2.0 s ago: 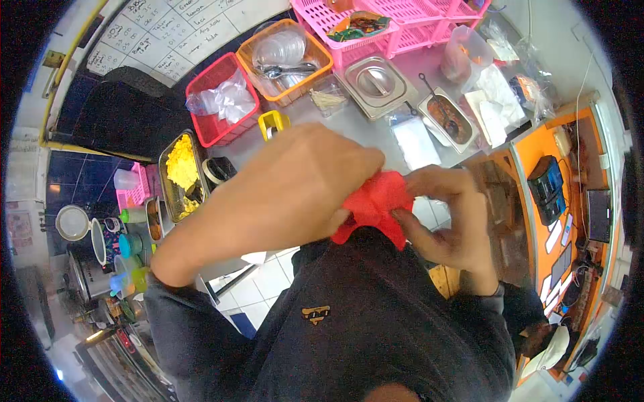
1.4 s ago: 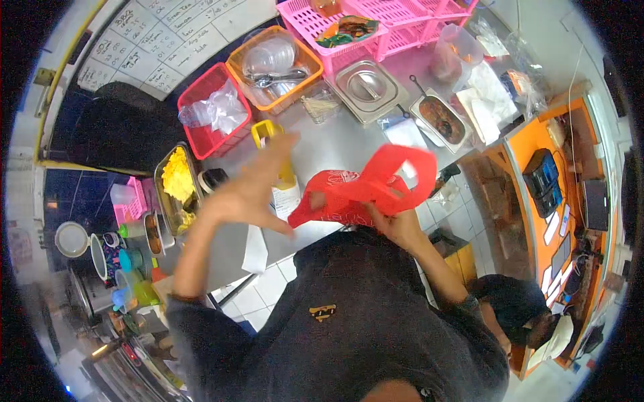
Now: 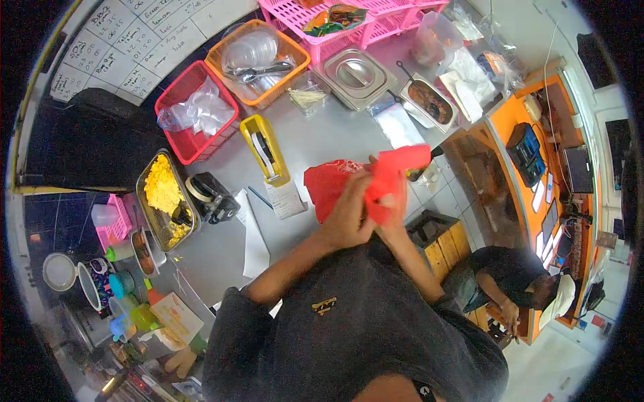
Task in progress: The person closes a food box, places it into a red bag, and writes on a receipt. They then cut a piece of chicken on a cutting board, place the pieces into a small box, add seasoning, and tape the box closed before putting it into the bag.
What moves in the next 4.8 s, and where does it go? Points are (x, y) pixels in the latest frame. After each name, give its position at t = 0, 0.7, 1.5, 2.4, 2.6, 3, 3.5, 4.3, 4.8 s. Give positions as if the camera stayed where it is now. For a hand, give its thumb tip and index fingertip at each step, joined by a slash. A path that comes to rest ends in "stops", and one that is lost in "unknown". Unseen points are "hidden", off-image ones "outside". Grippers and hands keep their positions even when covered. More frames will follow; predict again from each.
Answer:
red tote bag with white print: (352, 186) (351, 185) (381, 202) (405, 176) (404, 188) (387, 160) (351, 155) (352, 153) (362, 154)
left hand: (375, 207)/(375, 181) (348, 202)/(341, 174) (344, 161)/(371, 162) (359, 221)/(394, 180) (335, 188)/(385, 176) (368, 203)/(334, 145) (304, 84)/(302, 85) (317, 83)/(315, 78) (353, 150)/(351, 147)
right hand: (365, 187)/(371, 162) (364, 184)/(364, 166) (468, 148)/(449, 146) (531, 72)/(529, 159) (505, 81)/(503, 145) (453, 103)/(448, 131) (366, 148)/(364, 154) (368, 150)/(362, 149) (373, 141)/(363, 136)

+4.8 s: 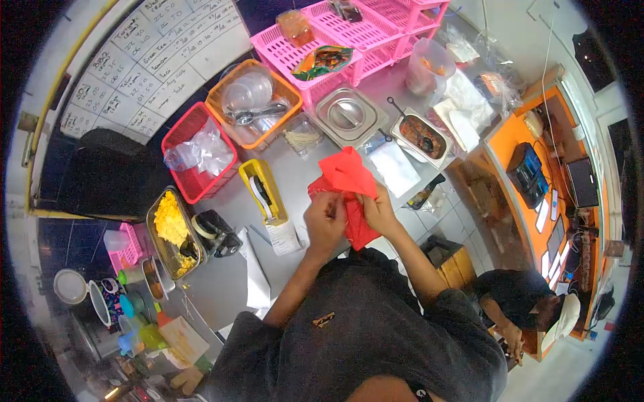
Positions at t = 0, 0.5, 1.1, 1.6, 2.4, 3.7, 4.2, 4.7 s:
red tote bag with white print: (348, 201) (350, 201) (342, 202) (349, 204) (342, 204) (361, 207) stops
left hand: (339, 197)/(338, 194) (357, 199)/(358, 193) (361, 207)/(360, 192) (365, 203)/(360, 207) (358, 207)/(357, 207) (371, 205)/(370, 204) stops
right hand: (358, 188)/(348, 184) (361, 183)/(351, 180) (360, 189)/(355, 181) (376, 202)/(376, 194) (371, 202)/(372, 200) (379, 201)/(376, 199) stops

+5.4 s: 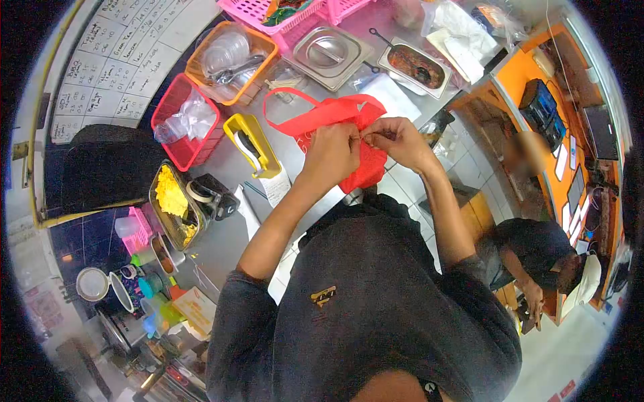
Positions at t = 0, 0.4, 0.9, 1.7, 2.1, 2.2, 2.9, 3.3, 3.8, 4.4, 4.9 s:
red tote bag with white print: (347, 141) (348, 141) (359, 150) (361, 154) (365, 156) (364, 153) (365, 154) (358, 153) (353, 154) (351, 147) (348, 143)
left hand: (356, 138)/(355, 136) (355, 137)/(354, 137) (359, 138)/(357, 140) (360, 140)/(358, 140) (359, 140)/(357, 141) (358, 141)/(356, 141) (361, 146)/(361, 144) (361, 151)/(362, 145) (353, 151)/(351, 143) (356, 148)/(352, 140) (359, 154)/(353, 139)
right hand: (368, 137)/(363, 135) (368, 137)/(361, 134) (369, 137)/(365, 134) (369, 138)/(366, 134) (372, 141)/(371, 138) (372, 141)/(371, 137) (374, 147)/(380, 138) (369, 150)/(379, 138) (367, 159)/(380, 154) (364, 164)/(380, 158) (367, 167)/(381, 158)

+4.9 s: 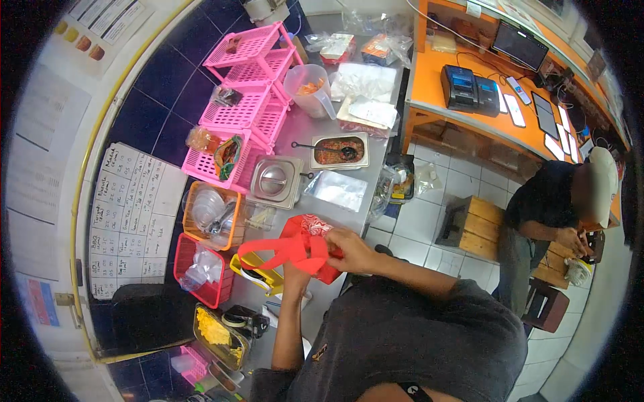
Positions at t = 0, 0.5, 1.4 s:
red tote bag with white print: (307, 247) (311, 249) (296, 224)
left hand: (320, 250)/(313, 241) (320, 256)/(312, 244) (292, 236)/(288, 230)
right hand: (326, 257)/(332, 246) (313, 250)/(307, 232) (306, 243)/(296, 238)

